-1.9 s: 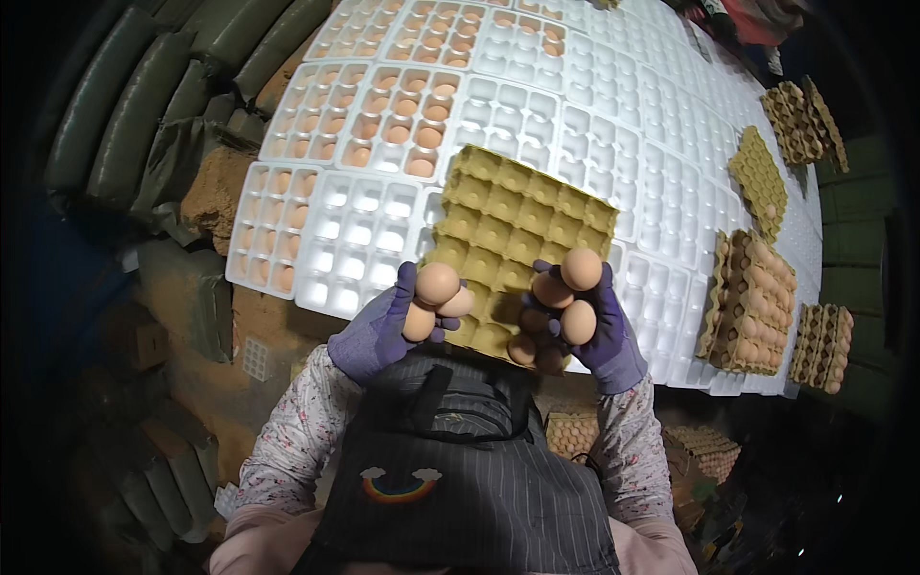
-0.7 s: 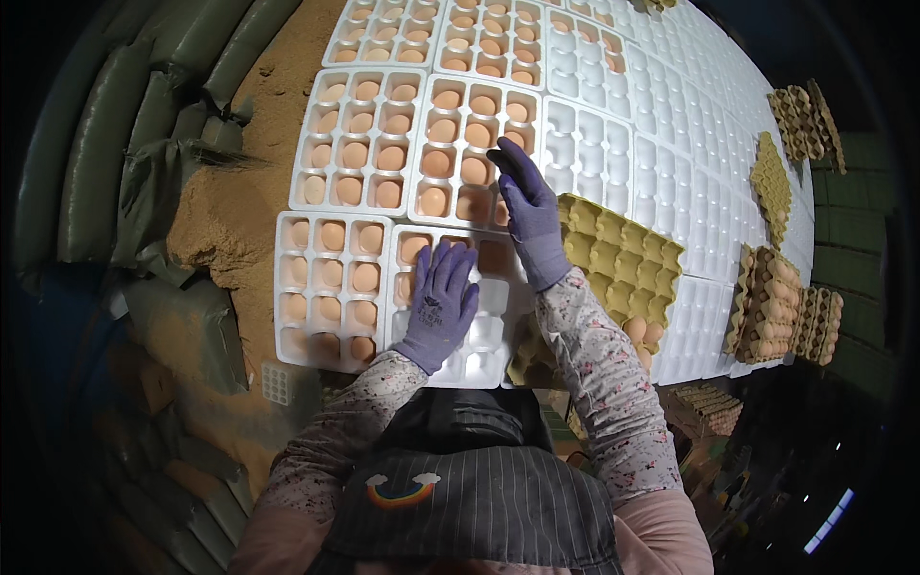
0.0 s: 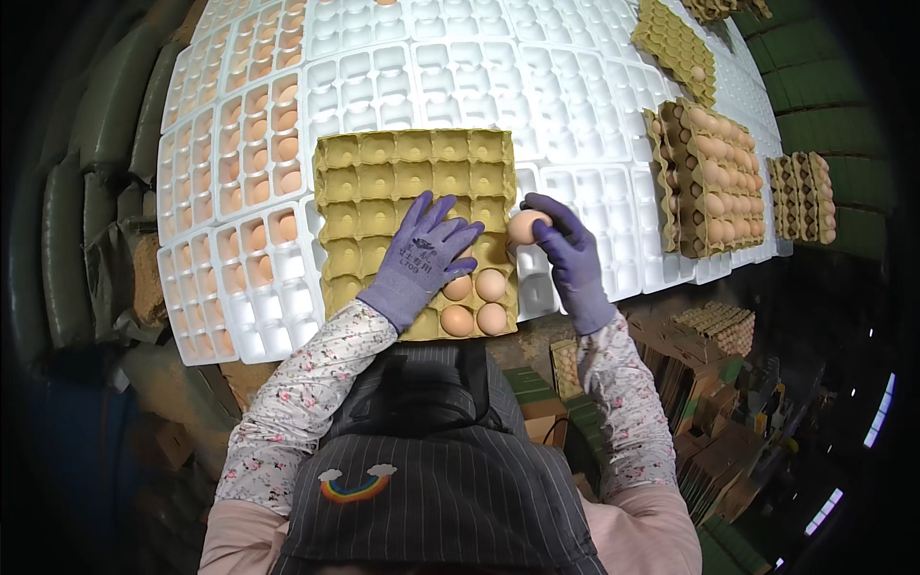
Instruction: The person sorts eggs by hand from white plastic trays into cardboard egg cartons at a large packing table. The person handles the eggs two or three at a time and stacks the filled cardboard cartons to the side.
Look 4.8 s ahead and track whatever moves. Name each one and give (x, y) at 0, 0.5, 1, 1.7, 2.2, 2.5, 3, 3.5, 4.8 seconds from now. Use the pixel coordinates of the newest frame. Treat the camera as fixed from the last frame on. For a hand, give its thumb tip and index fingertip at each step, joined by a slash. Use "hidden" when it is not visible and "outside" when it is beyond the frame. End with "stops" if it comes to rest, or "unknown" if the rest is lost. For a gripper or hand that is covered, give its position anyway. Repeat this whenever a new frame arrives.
empty yellow-green cardboard egg tray: (414, 227) (414, 227) (414, 227) (414, 227) (414, 227) (412, 226) (397, 200) (221, 221) (210, 242)
yellow-green cardboard egg tray: (722, 180) (722, 180) (722, 180) (722, 180) (722, 180) (722, 180) (722, 180) (722, 180) (696, 190)
handful of brown eggs: (457, 303) (459, 299) (455, 310) (249, 297) (247, 313) hidden hidden hidden hidden
handful of brown eggs: (528, 227) (543, 268) (522, 297) (305, 261) (298, 307) (298, 307) hidden hidden hidden
left hand: (470, 262)/(480, 223) (465, 297)/(451, 262) (471, 332)/(462, 293) (268, 308)/(249, 289) (262, 332)/(244, 300) (278, 332)/(259, 302) (328, 298)/(293, 263) (260, 262)/(231, 265) (665, 201)/(646, 175)
right hand: (533, 224)/(527, 205) (551, 257)/(524, 245) (528, 294)/(517, 278) (311, 275)/(308, 249) (303, 336)/(283, 302) (353, 331)/(317, 291) (520, 246)/(525, 199) (532, 277)/(539, 233) (757, 211)/(737, 204)

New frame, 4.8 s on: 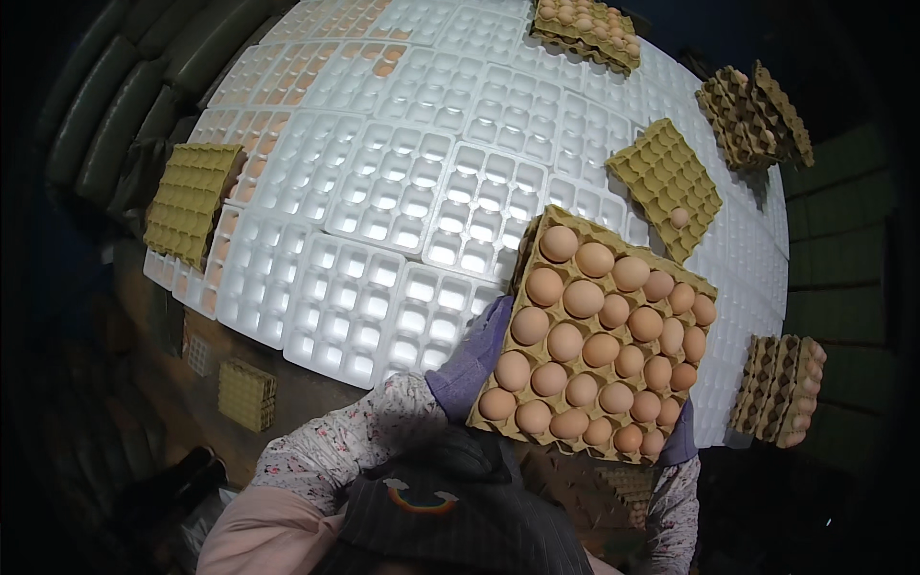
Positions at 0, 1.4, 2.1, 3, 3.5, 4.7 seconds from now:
yellow-green cardboard egg tray: (597, 338) (513, 314) stops
stack of cardboard trays filled with eggs: (589, 345) (512, 322) stops
handful of brown eggs: hidden (438, 262) (421, 283) (197, 290) hidden hidden
handful of brown eggs: hidden (511, 257) (527, 328) (274, 333) (267, 325) hidden
left hand: (511, 332)/(517, 300) (444, 270)/(444, 235) (432, 311)/(433, 269) (213, 301)/(205, 283) (251, 278)/(248, 250) (391, 316)/(404, 313)
right hand: (684, 386)/(662, 370) (505, 272)/(501, 244) (542, 316)/(512, 306) (267, 342)/(279, 331) (269, 341)/(267, 313) (468, 396)/(479, 382)

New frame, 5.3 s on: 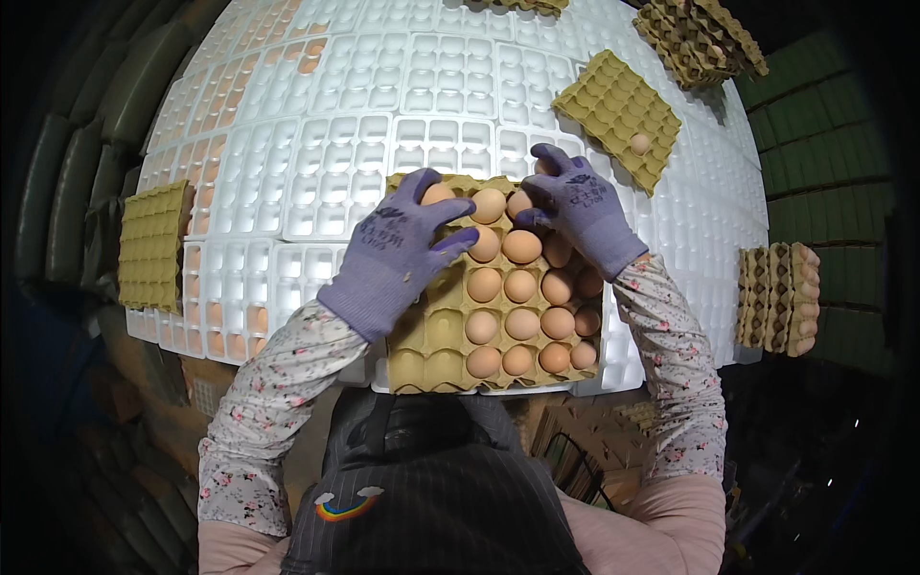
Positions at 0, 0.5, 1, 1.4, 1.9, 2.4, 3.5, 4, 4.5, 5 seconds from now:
handful of brown eggs: (443, 204) (364, 236) (205, 312) (214, 302) hidden hidden hidden hidden hidden hidden
handful of brown eggs: (535, 190) (545, 286) (275, 305) (237, 291) hidden hidden hidden hidden hidden hidden
handful of brown eggs: hidden hidden hidden hidden hidden hidden (417, 262) (460, 289) (457, 300) (280, 310)
handful of brown eggs: hidden hidden hidden hidden hidden hidden (515, 243) (547, 271) (545, 300) (349, 286)
left hand: (466, 240)/(458, 205) (311, 196)/(385, 211) (223, 325)/(209, 303) (225, 308)/(222, 284) (220, 250)/(213, 226) (225, 300)/(221, 292) (410, 211)/(432, 217) (470, 321)/(481, 282) (461, 338)/(471, 298) (268, 305)/(285, 298)
right hand: (528, 209)/(532, 189) (585, 234)/(511, 245) (274, 331)/(270, 301) (239, 291)/(229, 269) (276, 305)/(260, 272) (316, 360)/(305, 328) (514, 254)/(506, 216) (547, 277)/(533, 255) (549, 312)/(541, 294) (351, 295)/(354, 282)

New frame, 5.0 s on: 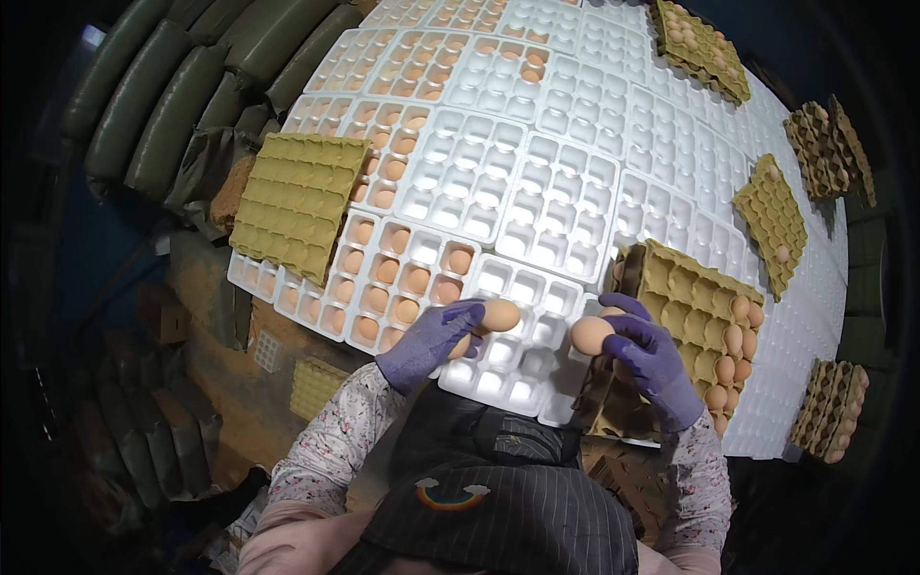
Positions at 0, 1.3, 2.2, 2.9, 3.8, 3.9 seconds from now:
handful of brown eggs: hidden hidden (699, 268) (685, 290) (709, 351) (706, 357)
handful of brown eggs: hidden hidden hidden hidden (743, 355) (758, 369)
left hand: (480, 317)/(485, 310) (515, 181)/(526, 159) (701, 266)/(705, 244) (687, 298)/(687, 278) (702, 367)/(710, 342) (699, 365)/(707, 344)
right hand: (605, 341)/(598, 326) (548, 370)/(554, 337) (699, 327)/(708, 312) (690, 299)/(701, 287) (734, 364)/(742, 341) (778, 354)/(752, 345)

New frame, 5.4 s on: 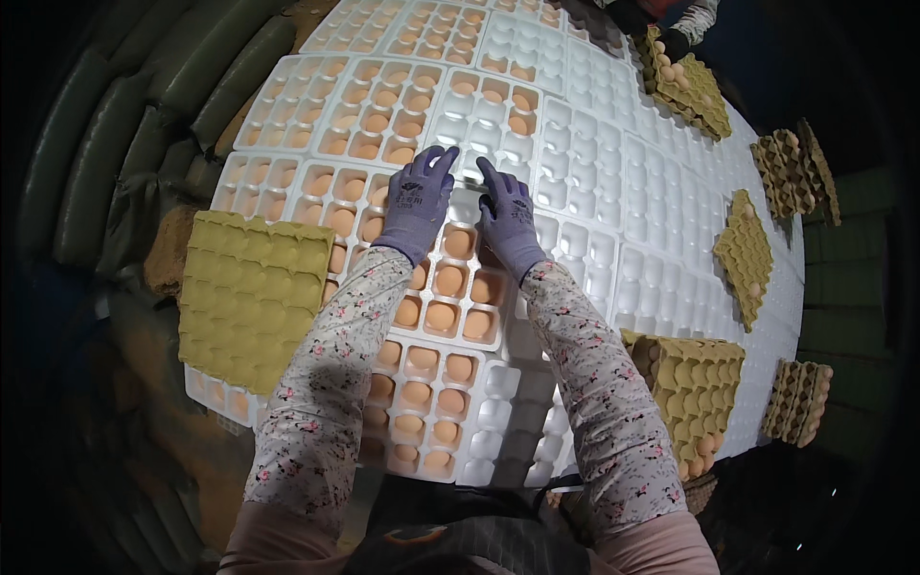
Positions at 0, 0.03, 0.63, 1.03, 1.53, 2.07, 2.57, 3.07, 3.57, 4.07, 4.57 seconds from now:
yellow-green cardboard egg tray: (693, 402) (693, 402) (693, 402) (693, 402) (693, 402) (693, 402) (693, 402) (693, 402) (693, 402) (675, 406) (612, 355)
handful of brown eggs: hidden hidden hidden (657, 464) (673, 458) (698, 453) (484, 325) (447, 157) hidden hidden hidden
handful of brown eggs: hidden hidden (729, 438) (737, 421) (729, 435) (723, 441) (617, 354) (482, 164) hidden hidden hidden
left hand: (447, 179)/(454, 151) (445, 183)/(455, 157) (626, 402)/(645, 388) (651, 470)/(666, 446) (675, 468)/(682, 442) (709, 447)/(697, 446) (509, 334)/(485, 306) (449, 160)/(445, 135) (468, 117)/(461, 90) (624, 439)/(611, 386) (554, 466)/(462, 438)
right hand: (485, 204)/(481, 159) (490, 206)/(490, 161) (684, 461)/(695, 442) (740, 420)/(733, 407) (717, 452)/(722, 432) (748, 425)/(719, 420) (630, 345)/(609, 329) (473, 177)/(468, 166) (546, 174)/(537, 142) (717, 405)/(716, 393) (645, 437)/(667, 394)

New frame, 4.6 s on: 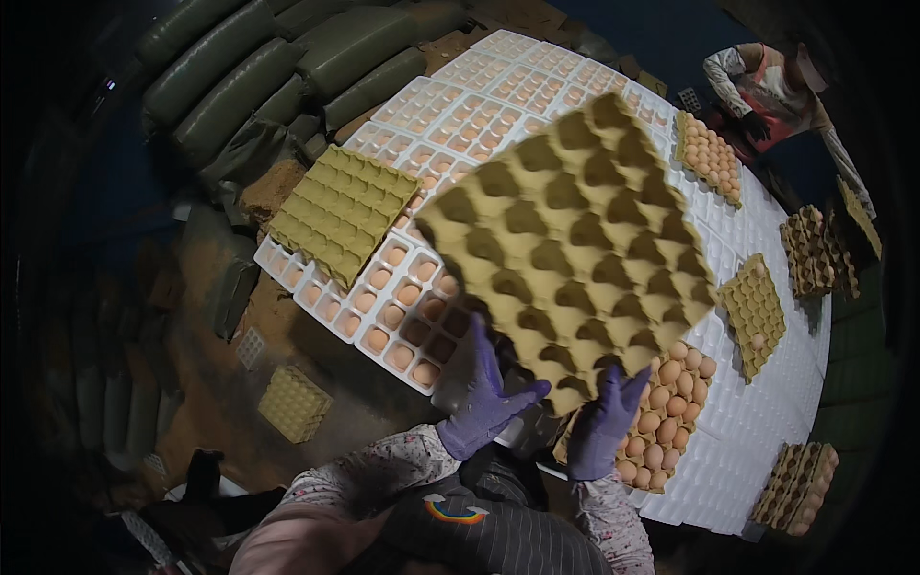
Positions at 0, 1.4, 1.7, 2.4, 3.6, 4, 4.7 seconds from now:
yellow-green cardboard egg tray: (572, 252) (339, 225) stops
handful of brown eggs: hidden (631, 330) (614, 347) (615, 359) (580, 191) (585, 204) hidden
handful of brown eggs: hidden (691, 343) (655, 354) (644, 371) (622, 197) (616, 217) hidden
left hand: (516, 360)/(455, 302) (628, 328)/(633, 312) (617, 343)/(613, 329) (613, 379)/(615, 353) (583, 195)/(588, 181) (586, 207)/(588, 187) (641, 343)/(656, 331)
right hand: (606, 374)/(634, 345) (691, 331)/(677, 325) (657, 361)/(655, 348) (627, 396)/(635, 385) (611, 206)/(622, 201) (615, 217)/(620, 205) (674, 358)/(680, 337)

